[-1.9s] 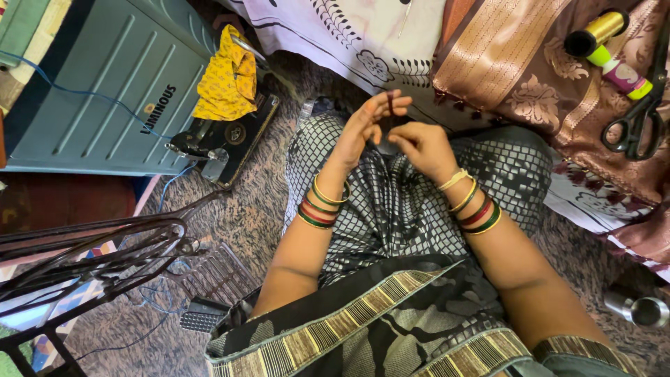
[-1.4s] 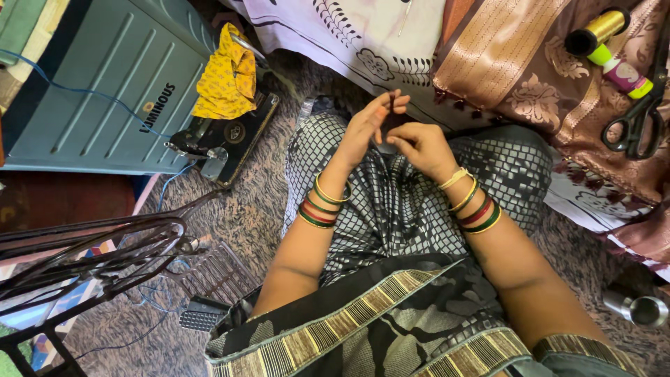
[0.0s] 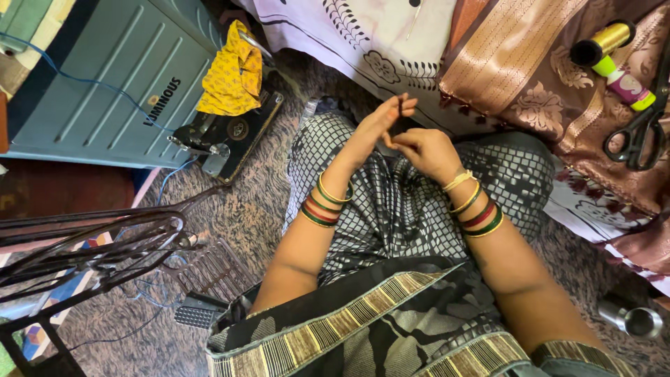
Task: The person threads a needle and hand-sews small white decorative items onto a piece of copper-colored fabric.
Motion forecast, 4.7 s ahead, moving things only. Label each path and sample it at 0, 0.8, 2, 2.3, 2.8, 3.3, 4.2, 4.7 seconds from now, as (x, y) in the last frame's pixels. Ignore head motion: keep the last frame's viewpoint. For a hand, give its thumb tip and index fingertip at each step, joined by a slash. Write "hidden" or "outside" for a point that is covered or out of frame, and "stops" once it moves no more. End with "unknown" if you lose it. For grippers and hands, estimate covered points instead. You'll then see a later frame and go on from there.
dark maroon thread: (400, 108) (396, 131) (386, 107) (392, 125) (395, 128) (393, 110) (401, 118) (389, 102)
left hand: (391, 112)/(404, 102) (364, 100)/(404, 129) (379, 112)/(388, 105) (366, 102)/(398, 128) (361, 102)/(398, 124) (355, 98)/(397, 110) (370, 99)/(406, 115) (358, 98)/(394, 98)
right hand: (398, 148)/(396, 143) (414, 129)/(414, 126) (390, 149)/(388, 145) (421, 127)/(418, 124) (422, 122)/(420, 121) (414, 129)/(411, 126) (418, 125)/(419, 120) (401, 139)/(400, 135)

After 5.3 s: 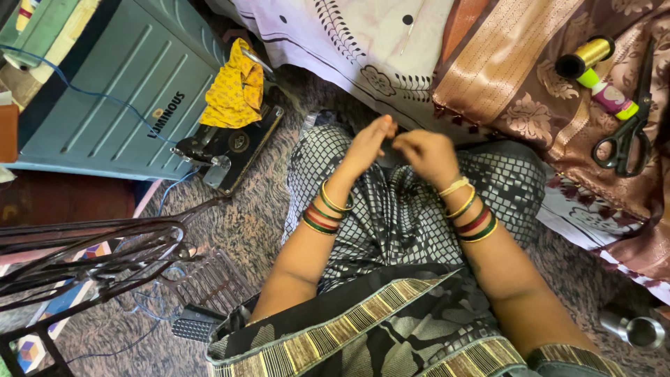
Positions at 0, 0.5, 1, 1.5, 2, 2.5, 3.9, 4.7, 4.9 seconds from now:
dark maroon thread: (390, 128) (407, 134) (411, 140) (407, 140) (409, 147) (411, 139) (406, 134) (431, 179) (425, 181)
left hand: (386, 117)/(399, 124) (402, 128)/(405, 131) (403, 132)/(410, 139) (401, 127)/(410, 141) (398, 128)/(412, 151) (401, 130)/(416, 134) (391, 121)/(407, 129) (401, 178)/(435, 176) (428, 186)/(432, 179)
right hand: (401, 145)/(399, 142) (418, 131)/(418, 128) (427, 125)/(427, 121) (423, 124)/(421, 122) (431, 117)/(428, 118) (438, 115)/(436, 114) (420, 125)/(419, 124) (443, 184)/(441, 179) (445, 199)/(439, 196)

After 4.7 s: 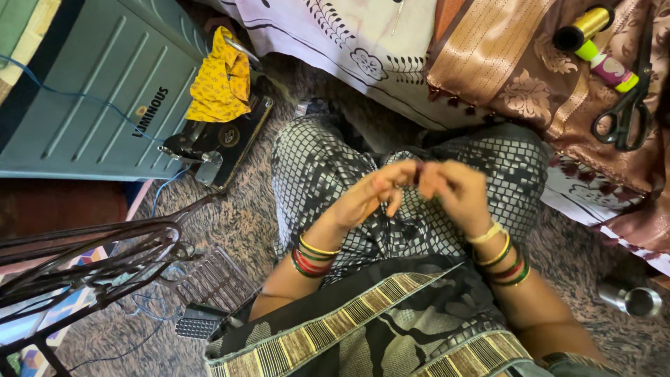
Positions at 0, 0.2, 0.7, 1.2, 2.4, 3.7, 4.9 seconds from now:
dark maroon thread: (418, 172) (413, 173) (413, 205) (428, 203) (404, 209) (404, 177) (414, 43)
left hand: (385, 174)/(421, 169) (415, 179)/(420, 172) (409, 213)/(416, 203) (414, 233)/(424, 201) (407, 234)/(415, 204) (403, 175)/(413, 174) (376, 40)/(418, 35)
right hand: (432, 176)/(429, 171) (434, 191)/(428, 188) (447, 172)/(439, 168) (438, 177)/(436, 175) (445, 180)/(439, 178) (438, 169)/(428, 167) (416, 89)/(414, 82)

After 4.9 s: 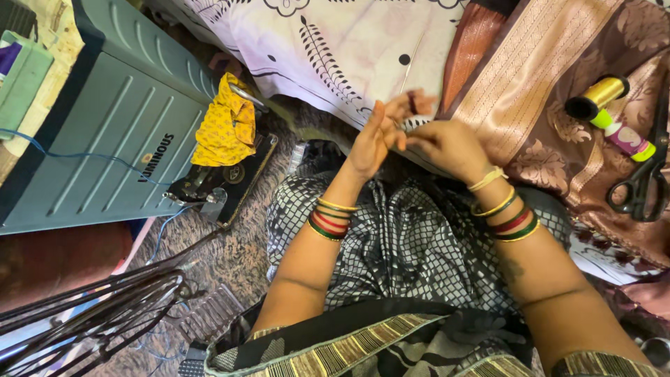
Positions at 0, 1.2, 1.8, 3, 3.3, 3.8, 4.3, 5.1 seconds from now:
dark maroon thread: (412, 103) (411, 125) (395, 102) (412, 117) (413, 142) (415, 147) (405, 133) (407, 127)
left hand: (375, 103)/(416, 96) (372, 105)/(421, 121) (394, 111)/(399, 95) (372, 122)/(413, 110) (396, 113)/(423, 145) (387, 114)/(426, 149) (371, 109)/(415, 132) (398, 122)/(409, 126)
right hand: (416, 143)/(413, 136) (436, 108)/(433, 105) (409, 136)/(405, 131) (437, 125)/(431, 116) (449, 103)/(449, 99) (444, 106)/(443, 103) (438, 114)/(437, 110) (432, 121)/(428, 117)

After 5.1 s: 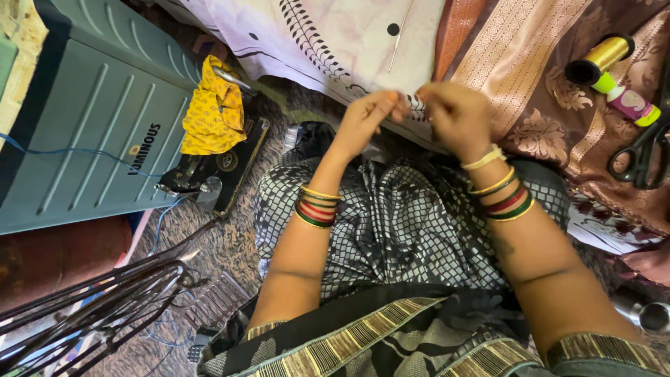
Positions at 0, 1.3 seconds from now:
dark maroon thread: (401, 104) (383, 83)
left hand: (391, 98)/(403, 102) (374, 92)/(385, 76)
right hand: (427, 96)/(422, 92) (402, 135)/(394, 131)

